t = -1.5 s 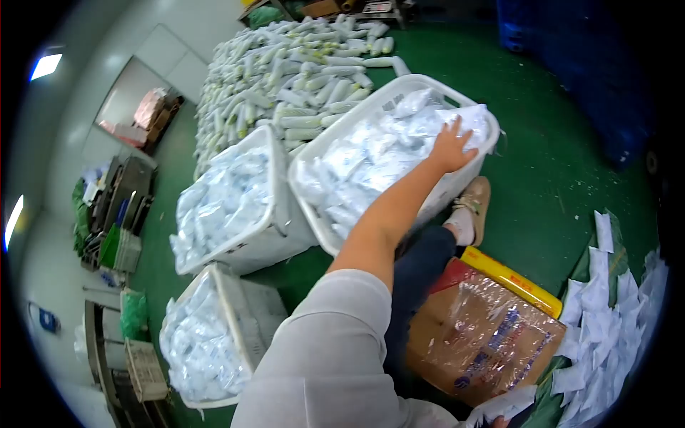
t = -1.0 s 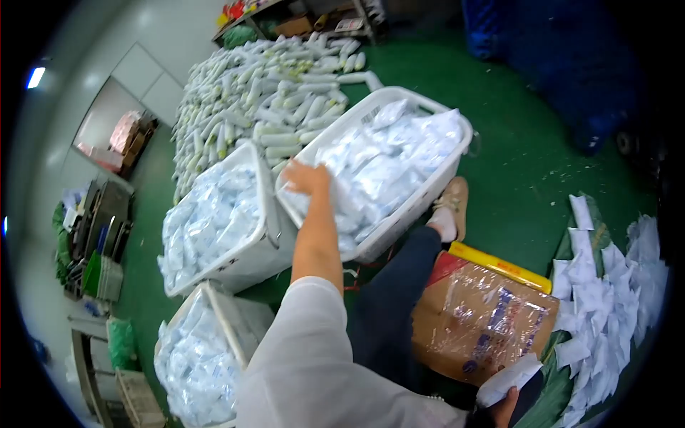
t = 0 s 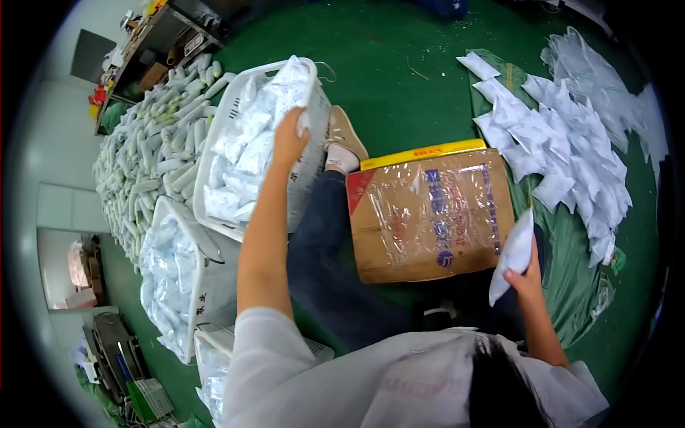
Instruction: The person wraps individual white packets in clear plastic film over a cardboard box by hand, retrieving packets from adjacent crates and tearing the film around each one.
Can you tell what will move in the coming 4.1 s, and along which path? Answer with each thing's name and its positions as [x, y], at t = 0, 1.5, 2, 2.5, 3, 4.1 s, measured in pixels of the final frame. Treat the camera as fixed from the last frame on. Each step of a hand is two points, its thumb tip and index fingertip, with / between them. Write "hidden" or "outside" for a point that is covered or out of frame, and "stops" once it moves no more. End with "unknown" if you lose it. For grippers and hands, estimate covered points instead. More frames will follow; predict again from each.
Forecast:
white packet: [514, 255] [462, 265] [457, 243] [454, 206] [454, 191] [500, 346]
left hand: [306, 129]/[304, 108] [428, 278]/[429, 269] [441, 260]/[455, 226] [421, 170]/[420, 170] [435, 166]/[434, 166] [459, 230]/[465, 204]
right hand: [506, 274]/[526, 230] [516, 263]/[517, 260] [462, 222]/[466, 212] [457, 204]/[454, 186] [460, 205]/[447, 183] [513, 369]/[501, 343]

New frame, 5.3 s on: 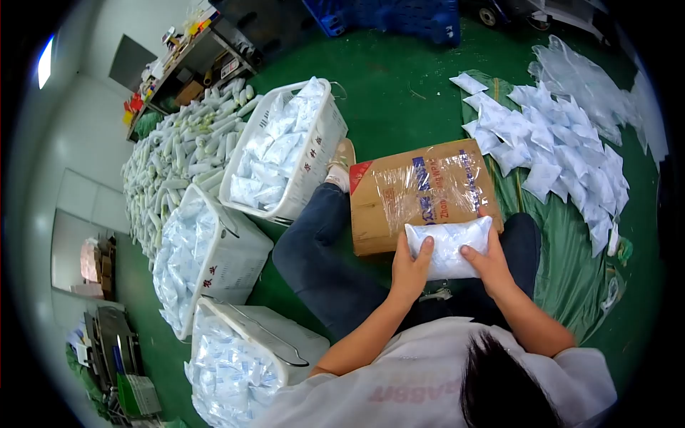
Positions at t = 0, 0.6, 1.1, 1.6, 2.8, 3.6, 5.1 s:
white packet: [448, 248] [477, 213] [446, 214] [423, 232] hidden hidden hidden
white packet: [543, 179] [543, 179] [543, 179] [543, 179] [441, 164] [435, 177] [423, 170]
left hand: [426, 236]/[422, 228] [399, 267]/[401, 259] [396, 207]/[423, 199] [413, 235]/[413, 228] [390, 209]/[377, 209] [367, 236]/[370, 243] [405, 153]/[406, 158]
right hand: [463, 247]/[478, 213] [497, 203]/[475, 201] [477, 215]/[475, 201] [451, 219]/[439, 224] [454, 160]/[457, 157] [497, 218]/[499, 216] [432, 183]/[416, 165]

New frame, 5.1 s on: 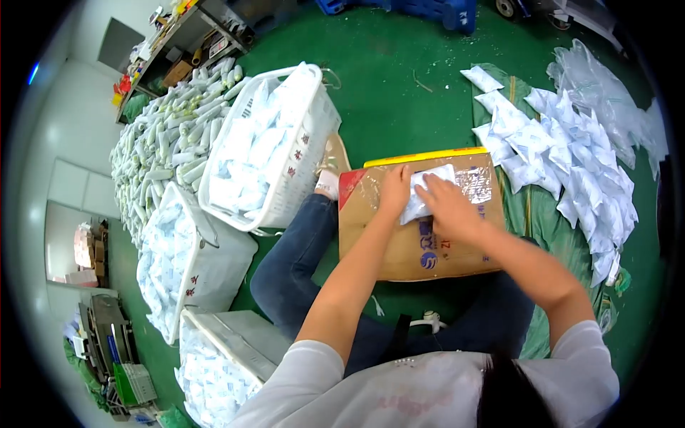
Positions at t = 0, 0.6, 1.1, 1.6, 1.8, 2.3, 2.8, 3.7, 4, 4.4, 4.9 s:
white packet: [427, 193] [406, 271] [477, 364] [476, 327] [453, 319] [452, 267] [434, 267] hidden hidden hidden hidden
white packet: [521, 171] [521, 171] [521, 171] [521, 171] [521, 171] [521, 171] [521, 171] [540, 205] [437, 187] [433, 236] [433, 236]
left hand: [407, 167]/[407, 171] [437, 230]/[454, 206] [443, 244]/[459, 223] [463, 320]/[450, 286] [434, 283]/[424, 270] [395, 257]/[400, 239] [402, 263]/[419, 247] [369, 227]/[362, 225] [386, 229]/[380, 230] [383, 227]/[384, 237] [359, 273]/[368, 277]
right hand: [436, 212]/[419, 189] [429, 270]/[418, 259] [485, 384]/[481, 352] [465, 333]/[460, 302] [458, 286]/[458, 274] [474, 273]/[469, 249] [441, 292]/[442, 271] [547, 209]/[544, 198] [451, 211]/[439, 175] [473, 216]/[493, 197] [496, 266]/[499, 274]

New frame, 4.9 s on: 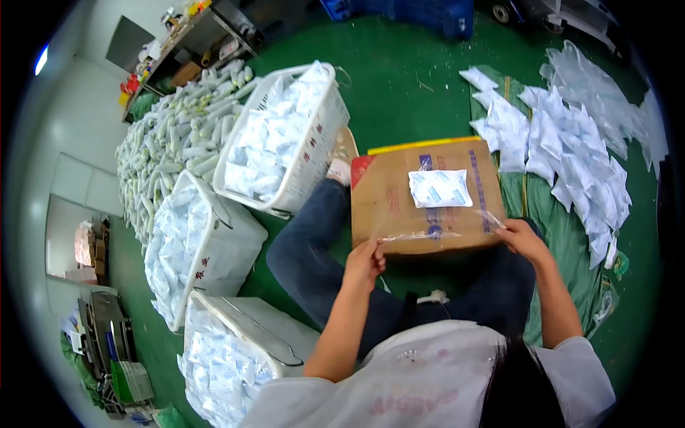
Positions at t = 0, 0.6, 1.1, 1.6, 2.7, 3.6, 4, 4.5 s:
white packet: [440, 188] [437, 210] [428, 192] [431, 165] [465, 284] [501, 279] [479, 222] [284, 121]
left hand: [373, 238]/[381, 242] [459, 245]/[455, 196] [437, 212]/[443, 180] [418, 156]/[421, 157] [442, 200]/[456, 185] [459, 240]/[455, 238] [435, 223]/[438, 213] [258, 127]/[279, 123]
right hand: [497, 232]/[500, 240] [457, 207]/[452, 208] [441, 212]/[434, 187] [435, 196]/[427, 175] [466, 320]/[463, 299] [496, 239]/[502, 224] [485, 226]/[474, 212] [516, 156]/[534, 150]

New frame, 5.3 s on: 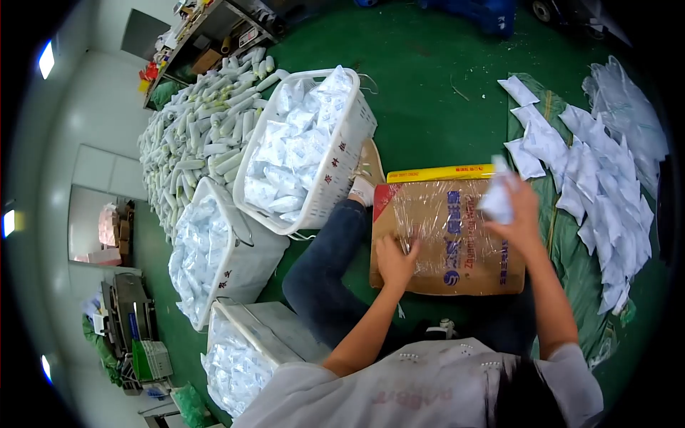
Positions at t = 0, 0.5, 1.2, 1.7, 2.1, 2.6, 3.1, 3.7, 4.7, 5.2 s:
white packet: [497, 193] [456, 218] [456, 218] [458, 258] [471, 264] [456, 230] [449, 218] [459, 329] [493, 327] [446, 262]
left hand: [413, 242]/[395, 238] [411, 239]/[411, 247] [385, 281]/[393, 288] [459, 281]/[460, 254] [450, 281]/[478, 245] [449, 215]/[451, 204] [449, 208]/[450, 208] [460, 255]/[471, 234] [488, 329]/[483, 310] [417, 262]/[438, 259]
right hand: [489, 226]/[502, 177] [500, 253]/[523, 228] [509, 281]/[514, 280] [471, 254]/[472, 251] [487, 244]/[494, 234] [466, 225]/[473, 213] [462, 243]/[446, 216] [461, 359]/[442, 333] [481, 347]/[484, 332] [466, 273]/[476, 241]

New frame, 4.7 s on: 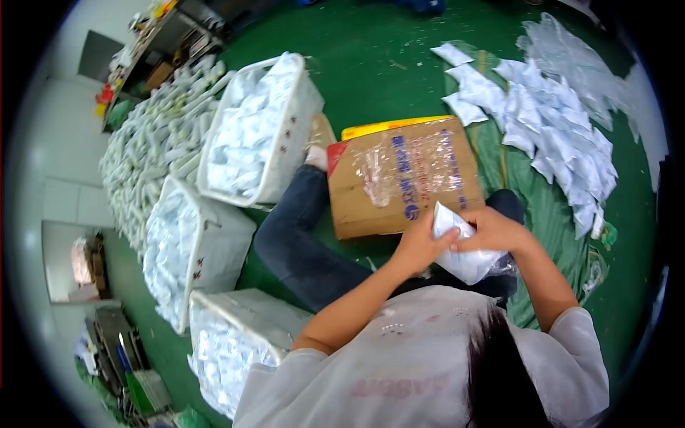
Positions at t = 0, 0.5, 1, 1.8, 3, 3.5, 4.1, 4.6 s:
white packet: [466, 246] [403, 198] [356, 189] hidden hidden hidden hidden hidden
white packet: hidden hidden hidden [482, 127] [407, 151] [415, 200] [439, 177] [408, 194]
left hand: [455, 230]/[446, 217] [372, 189]/[392, 188] [333, 190]/[358, 177] [246, 140]/[240, 129] [371, 192]/[374, 198] [377, 221]/[381, 219] [421, 199]/[422, 183] [411, 171]/[407, 180]
right hand: [454, 246]/[453, 236] [415, 177]/[419, 152] [391, 211]/[393, 168] [483, 130]/[483, 130] [442, 183]/[449, 190] [477, 198]/[478, 204] [439, 148]/[438, 142] [428, 212]/[402, 191]

